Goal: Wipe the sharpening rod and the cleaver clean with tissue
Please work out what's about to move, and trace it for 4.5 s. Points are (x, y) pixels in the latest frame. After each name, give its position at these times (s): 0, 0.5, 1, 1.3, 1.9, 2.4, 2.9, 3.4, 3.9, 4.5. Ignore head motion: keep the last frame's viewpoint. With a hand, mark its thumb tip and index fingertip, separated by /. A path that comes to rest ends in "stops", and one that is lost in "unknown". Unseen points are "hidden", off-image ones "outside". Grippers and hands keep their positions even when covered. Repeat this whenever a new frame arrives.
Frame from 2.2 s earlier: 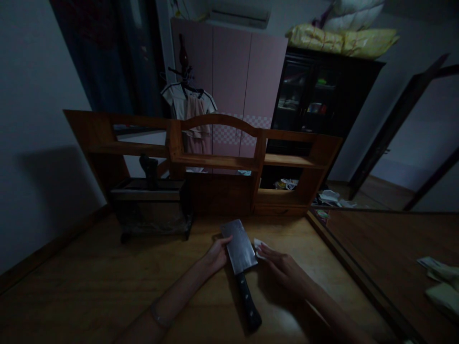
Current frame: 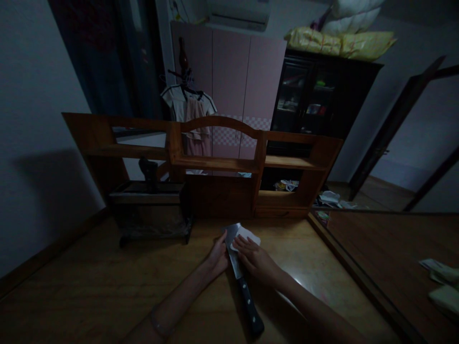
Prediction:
steel cleaver with black handle: (235, 262) (237, 262) (241, 259) (234, 255) (238, 258) (241, 259) (236, 240) (239, 259) (242, 258) (237, 236)
white tissue: (245, 238) (240, 235) (254, 239) (246, 248) (250, 258) (259, 251) (247, 257) (260, 257) (252, 256) (241, 254)
right hand: (241, 257)/(232, 244) (242, 252)/(233, 239) (254, 252)/(247, 240) (244, 268)/(235, 251) (256, 281)/(243, 270) (265, 270)/(254, 256) (247, 283)/(234, 267) (263, 282)/(250, 269) unknown

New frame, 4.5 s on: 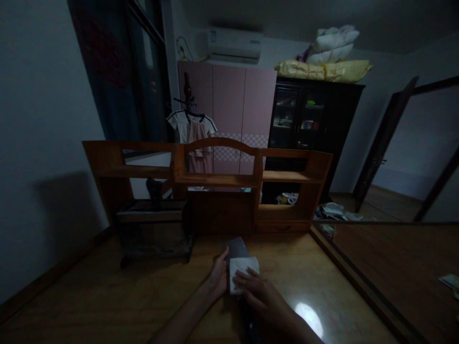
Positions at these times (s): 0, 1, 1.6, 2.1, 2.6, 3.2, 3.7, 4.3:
steel cleaver with black handle: (238, 252) (240, 276) (235, 245) (235, 274) (241, 277) (241, 292) (239, 282) (240, 278)
white tissue: (242, 270) (254, 254) (237, 264) (245, 273) (253, 271) (238, 258) (236, 244) (238, 247)
left hand: (231, 248)/(245, 256) (233, 252)/(242, 255) (235, 257)/(239, 259) (233, 252)/(242, 255) (233, 252)/(243, 254) (223, 246)/(239, 255) (223, 245)/(239, 247) (233, 252)/(241, 255)
right hand: (245, 294)/(234, 280) (256, 278)/(246, 264) (232, 290)/(222, 275) (254, 300)/(239, 286) (268, 294)/(252, 280) (232, 278)/(220, 268) (229, 260)/(219, 250) (240, 253)/(232, 247)

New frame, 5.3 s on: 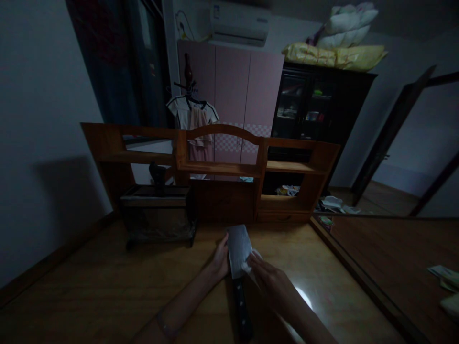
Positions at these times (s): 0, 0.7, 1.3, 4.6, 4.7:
steel cleaver with black handle: (238, 260) (243, 248) (237, 260) (239, 267) (240, 267)
white tissue: (251, 261) (233, 260) (246, 261) (238, 240) (239, 240)
left hand: (231, 234)/(245, 241) (230, 235)/(243, 244) (232, 234)/(244, 240) (237, 240)/(236, 234) (237, 240)/(236, 232)
right hand: (257, 276)/(245, 260) (240, 274)/(227, 261) (252, 277)/(241, 261) (246, 254)/(242, 248) (249, 259)/(242, 245)

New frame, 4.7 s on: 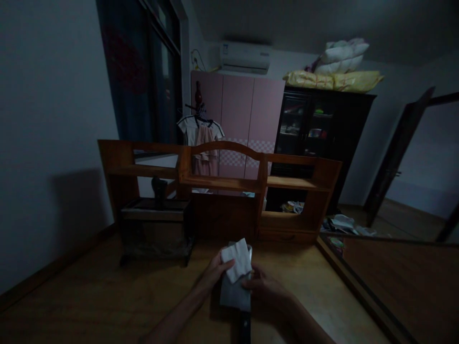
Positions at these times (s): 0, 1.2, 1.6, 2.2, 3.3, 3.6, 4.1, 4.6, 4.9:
steel cleaver with black handle: (236, 292) (238, 289) (238, 294) (243, 300) (245, 299) (248, 298) (246, 292) (248, 298) (251, 299)
white tissue: (237, 260) (266, 247) (255, 254) (251, 253) (247, 256) (250, 257) (242, 252) (249, 262) (256, 265)
left hand: (235, 260)/(234, 251) (262, 234)/(258, 234) (253, 244)/(251, 241) (257, 268)/(267, 257) (253, 270)/(259, 253) (257, 275)/(265, 260) (246, 263)/(249, 249) (255, 280)/(262, 262) (260, 283)/(267, 262)
right hand: (246, 284)/(241, 266) (245, 284)/(243, 268) (247, 285)/(242, 268) (247, 287)/(243, 267) (250, 282)/(248, 259) (260, 256)/(250, 258) (259, 255)/(248, 254) (266, 251)/(250, 252) (267, 250)/(252, 250)

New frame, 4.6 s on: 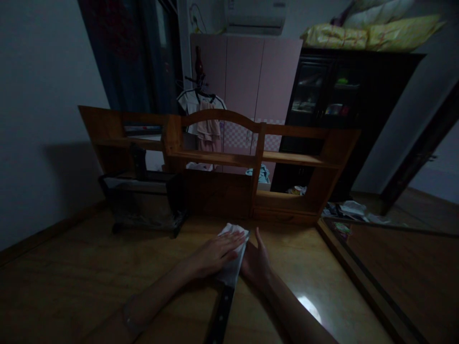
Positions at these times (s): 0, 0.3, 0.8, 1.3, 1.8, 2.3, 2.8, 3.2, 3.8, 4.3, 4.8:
steel cleaver with black handle: (229, 273) (232, 274) (235, 274) (234, 274) (237, 274) (240, 265) (245, 241) (245, 240) (245, 238) (244, 257) (245, 242)
white tissue: (235, 239) (241, 242) (242, 244) (242, 243) (246, 246) (234, 239) (252, 260) (248, 251) (249, 259) (236, 242) (245, 266)
left hand: (239, 256)/(249, 240) (243, 260)/(253, 241) (241, 257)/(247, 242) (240, 261)/(249, 243) (245, 266)/(256, 248) (241, 256)/(248, 238) (249, 276)/(261, 259) (246, 265)/(256, 251) (243, 266)/(258, 262) (234, 248)/(245, 242) (241, 265)/(254, 274)
right hand: (255, 229)/(237, 230) (256, 229)/(240, 227) (258, 230)/(243, 229) (257, 231)/(242, 230) (258, 230)/(246, 233) (264, 230)/(247, 228) (263, 230)/(250, 236) (264, 230)/(251, 233) (263, 231)/(252, 235) (264, 229)/(250, 227) (261, 231)/(251, 236)

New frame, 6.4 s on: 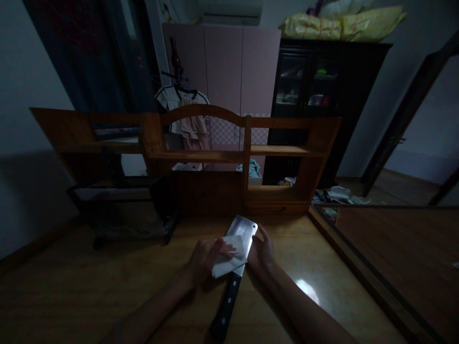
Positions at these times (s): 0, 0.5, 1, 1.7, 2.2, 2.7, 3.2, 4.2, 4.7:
steel cleaver with black handle: (242, 252) (240, 243) (239, 254) (240, 243) (240, 242) (240, 259) (238, 245) (240, 257) (239, 258)
white tissue: (229, 256) (244, 261) (229, 239) (240, 266) (239, 268) (230, 252) (247, 273) (229, 257) (230, 252)
left hand: (220, 239)/(235, 256) (232, 260)/(247, 271) (221, 233)/(236, 243) (230, 274)/(247, 272) (229, 274)/(246, 273) (227, 267)/(241, 256) (242, 274)/(255, 278) (225, 280)/(240, 263) (219, 272)/(234, 256)

